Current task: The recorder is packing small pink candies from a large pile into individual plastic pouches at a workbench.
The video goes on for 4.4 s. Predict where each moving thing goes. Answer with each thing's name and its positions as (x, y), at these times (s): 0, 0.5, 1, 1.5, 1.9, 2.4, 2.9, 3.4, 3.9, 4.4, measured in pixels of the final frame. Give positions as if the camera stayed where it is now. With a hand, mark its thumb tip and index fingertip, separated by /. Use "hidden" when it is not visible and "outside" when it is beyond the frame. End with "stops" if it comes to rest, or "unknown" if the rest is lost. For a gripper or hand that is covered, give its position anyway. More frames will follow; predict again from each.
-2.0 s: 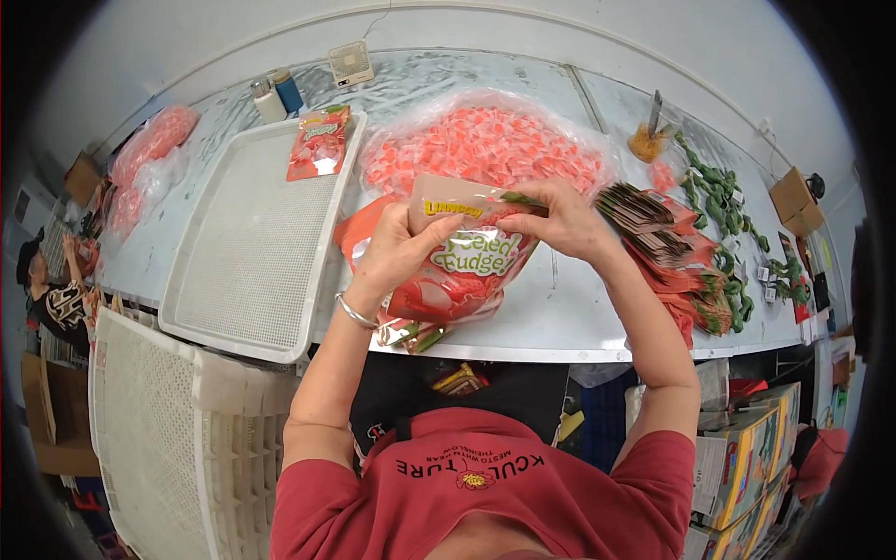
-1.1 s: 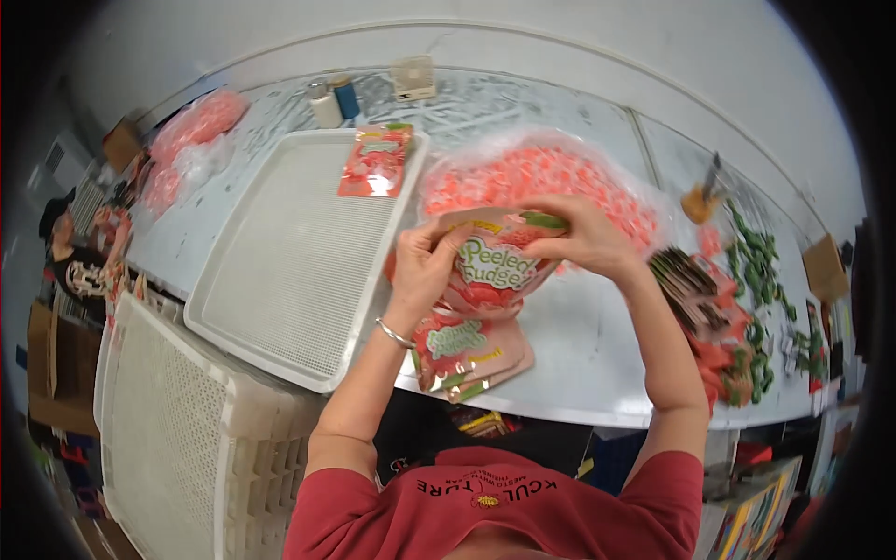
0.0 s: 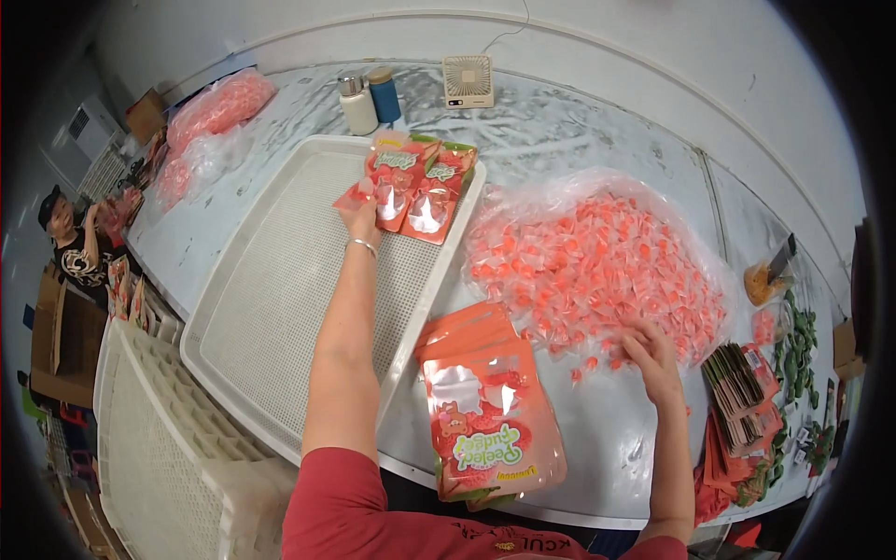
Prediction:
red Peeled Fudge pouch: (393, 179) (402, 164) (397, 147) (406, 169) stops
red Peeled Fudge pouch: (483, 420) (483, 420) (483, 420) (483, 420) (487, 402) (485, 406) (498, 406) (497, 401) (505, 415) (509, 409)
handful of wrapped pink candies: hidden hidden hidden (618, 348) (646, 397) (645, 415) (645, 415) (626, 408) (618, 423) (618, 423)
left hand: (374, 195)/(361, 187) (408, 218)/(391, 174) (429, 206)/(409, 173) (510, 326)/(505, 314) (492, 483)/(499, 471) (519, 428)/(505, 431) (528, 409)/(512, 410) (538, 426)/(519, 436) (539, 441)/(525, 446) (544, 427)/(528, 430)
right hand: (627, 337)/(622, 320) (647, 391)/(642, 379) (652, 389)/(655, 375) (592, 360)/(602, 342) (622, 406)/(635, 389) (537, 456)/(541, 451) (540, 456)/(546, 441) (604, 417)/(622, 400) (650, 372)/(651, 368) (663, 400)/(671, 393)

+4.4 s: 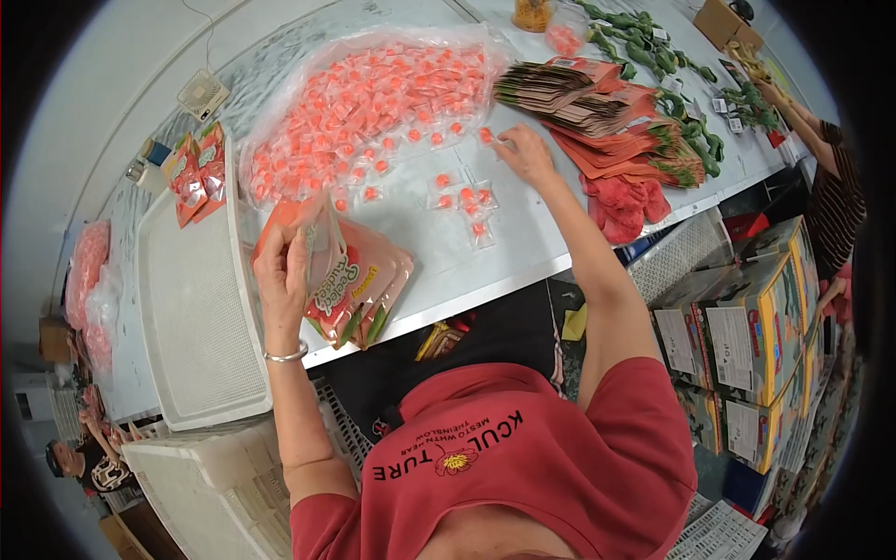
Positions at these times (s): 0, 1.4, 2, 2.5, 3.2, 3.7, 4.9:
red Peeled Fudge pouch: (319, 252) (409, 162) (398, 128) (325, 165) (316, 242) (300, 260) (268, 268)
handful of wrapped pink candies: (468, 203) (413, 115) hidden hidden hidden hidden hidden
left hand: (300, 234)/(299, 246) (386, 119)/(387, 128) (371, 92)/(369, 101) (254, 150)/(263, 161) (235, 234)/(241, 258) (230, 245)/(237, 269) (210, 257)/(197, 253)
right hand: (488, 152)/(494, 143) (389, 118)/(390, 100) (423, 157)/(410, 120) (495, 134)/(506, 111) (461, 157)/(455, 141) (485, 158)/(477, 150) (533, 17)/(532, 17)

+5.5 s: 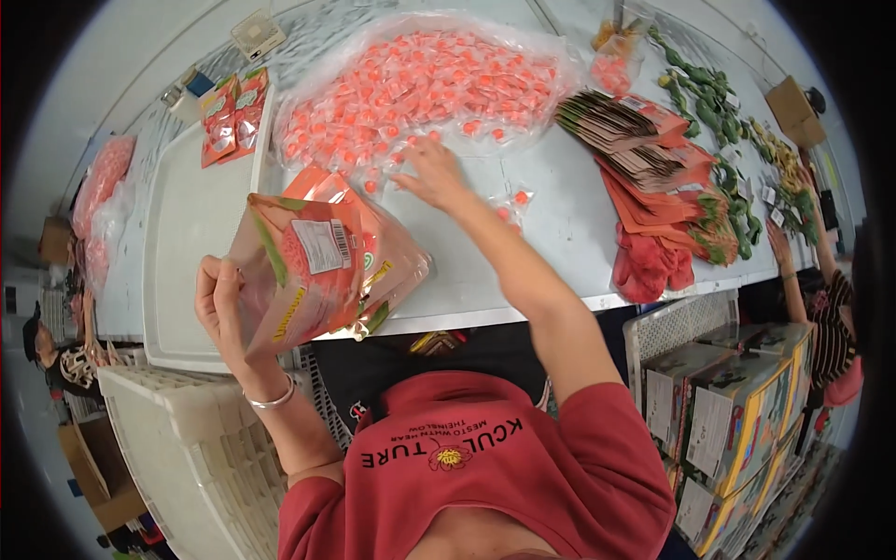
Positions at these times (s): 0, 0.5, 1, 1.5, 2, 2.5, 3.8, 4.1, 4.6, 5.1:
red Peeled Fudge pouch: (298, 270) (284, 287) (280, 295) (276, 287) (321, 240) (466, 167) (307, 230) (300, 256) (309, 274) (279, 267)
handful of wrapped pink candies: (507, 209) (507, 209) (507, 209) (507, 209) (487, 202) (513, 87) hidden hidden hidden hidden
handful of wrapped pink candies: hidden hidden hidden hidden hidden hidden (455, 139) (472, 178) (483, 193) (504, 207)
left hand: (219, 265)/(224, 293) (208, 283)/(214, 305) (203, 292)/(211, 311) (206, 282)/(212, 304) (265, 219)/(269, 242) (441, 128)/(436, 138) (249, 211)/(254, 234) (240, 239)/(246, 263) (235, 257)/(241, 279) (193, 260)/(205, 278)
right hand: (399, 174)/(404, 155) (530, 127)/(522, 119) (495, 128)/(491, 113) (513, 167)/(513, 152) (469, 207)/(472, 189) (499, 66)/(488, 58) (434, 156)/(443, 138) (486, 145)/(488, 131) (468, 199)/(465, 179) (534, 191)/(532, 176)

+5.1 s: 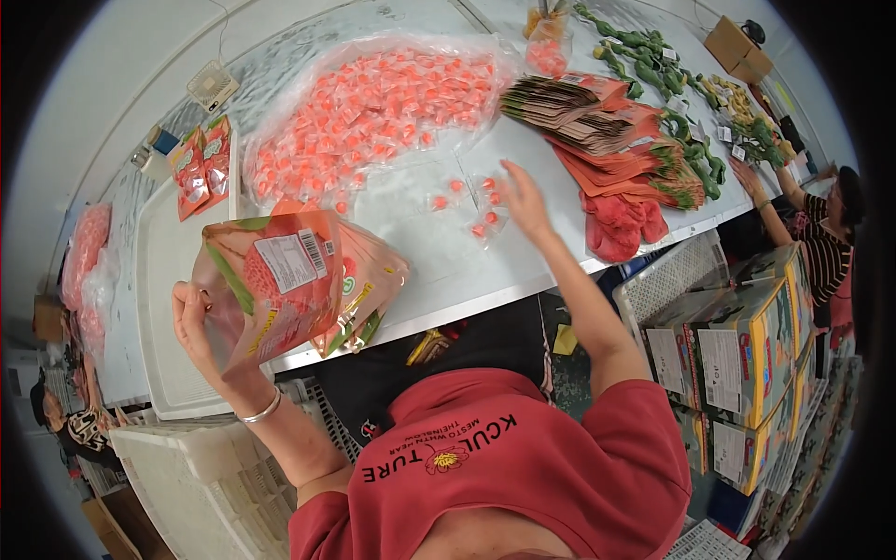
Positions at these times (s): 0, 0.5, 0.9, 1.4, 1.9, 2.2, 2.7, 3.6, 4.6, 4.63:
red Peeled Fudge pouch: (270, 284) (343, 199) (439, 186) (423, 162) (442, 194) (434, 190) (376, 225) (355, 245) (315, 237) (312, 237)
handful of wrapped pink candies: (472, 203) (469, 178) (430, 121) hidden hidden hidden hidden hidden hidden hidden
left hand: (190, 287)/(203, 303) (301, 174)/(308, 189) (405, 118)/(414, 134) (401, 130)/(407, 142) (428, 132)/(440, 137) (410, 132)/(428, 146) (331, 175)/(357, 172) (334, 202)/(339, 188) (303, 188)/(305, 172) (291, 187)/(290, 167)
right hand: (496, 182)/(492, 169) (445, 180)/(446, 172) (410, 110)/(420, 103) (435, 132)/(432, 119) (483, 215)/(471, 181) (484, 206)/(486, 176) (439, 170)/(432, 150) (375, 200)/(371, 181) (366, 167)/(355, 159) (355, 160)/(345, 151)

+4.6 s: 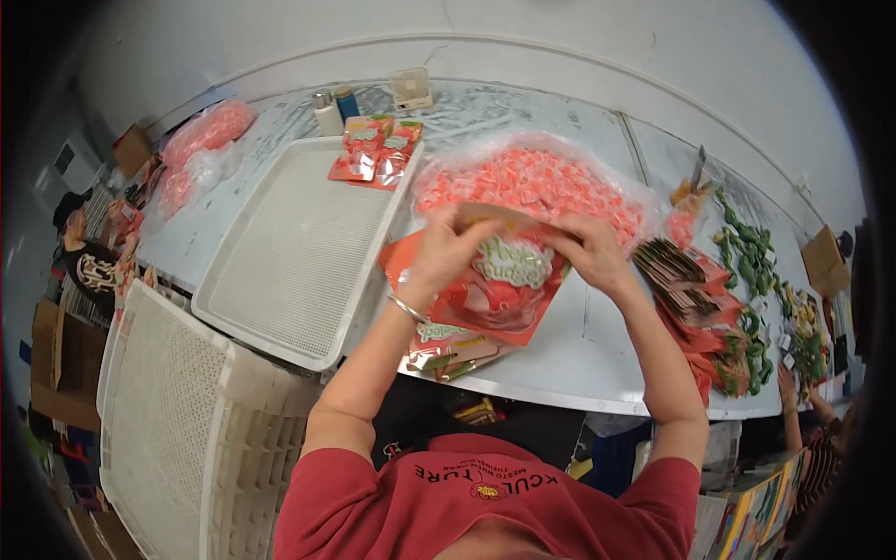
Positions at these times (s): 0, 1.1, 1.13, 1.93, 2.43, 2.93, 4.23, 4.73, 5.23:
red Peeled Fudge pouch: (504, 274) (321, 152) (325, 153) stops
red Peeled Fudge pouch: (438, 325) (438, 325) (438, 325) (438, 325) (436, 316) (447, 305) (436, 273) (444, 271) (436, 264)
stack of empty red pouches: (442, 319) (442, 319) (442, 319) (442, 319) (442, 319) (451, 305) (446, 268) (460, 288) (460, 288)
handful of wrapped pink candies: hidden hidden hidden hidden hidden hidden (526, 244) (577, 287) (582, 291)
left hand: (497, 228)/(500, 212) (302, 172)/(304, 170) (302, 173)/(304, 172) (391, 236)/(383, 219) (379, 278)/(373, 243) (474, 381)/(484, 349) (432, 319)/(435, 297) (442, 322)/(451, 304) (443, 282)/(437, 283)
right hand: (550, 240)/(544, 229) (525, 297)/(527, 275) (523, 297)/(524, 276) (519, 292)/(522, 272) (458, 335)/(460, 303) (517, 249)/(527, 226) (490, 246)/(513, 234) (556, 285)/(568, 267) (474, 319)/(465, 304)

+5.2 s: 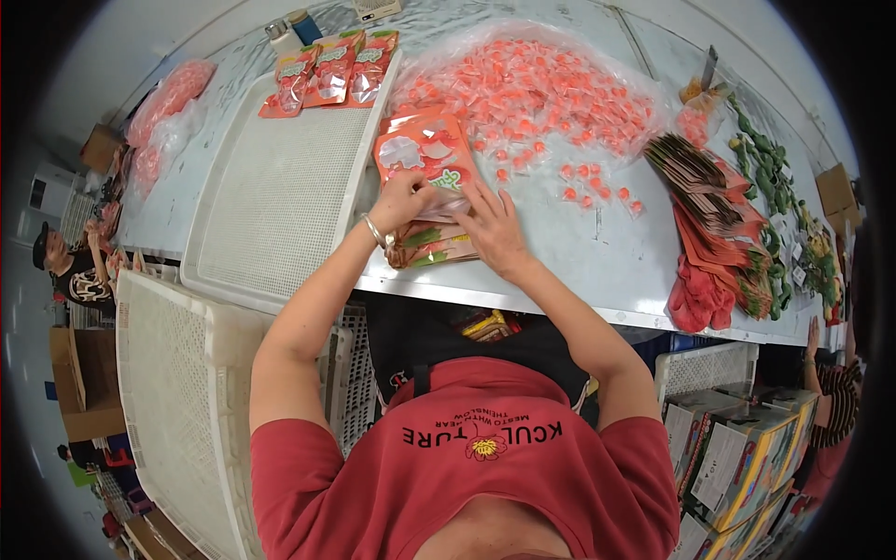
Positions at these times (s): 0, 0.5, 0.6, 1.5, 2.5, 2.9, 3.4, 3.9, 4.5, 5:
red Peeled Fudge pouch: (423, 171) (435, 161) (434, 160) (435, 179) (526, 155) (548, 152) (579, 105) (484, 94) (408, 177) (425, 169)
handful of wrapped pink candies: (588, 186) (588, 186) (588, 186) (588, 186) (617, 188) (623, 112) hidden hidden hidden hidden
handful of wrapped pink candies: hidden hidden hidden hidden hidden hidden hidden hidden (521, 158) (569, 202)
left hand: (432, 189)/(426, 192) (447, 162)/(443, 158) (451, 146)/(446, 145) (426, 159)/(415, 177) (527, 136)/(518, 142) (555, 110)/(550, 114) (574, 89)/(566, 88) (462, 47)/(462, 60) (353, 124)/(353, 146) (381, 113)/(381, 133)
right hand: (472, 226)/(459, 210) (449, 213)/(451, 175) (449, 224)/(450, 184) (608, 192)/(608, 182) (586, 175)/(591, 185) (573, 96)/(574, 87) (578, 118)/(573, 106) (667, 115)/(644, 112) (492, 170)/(504, 146) (604, 155)/(596, 145)

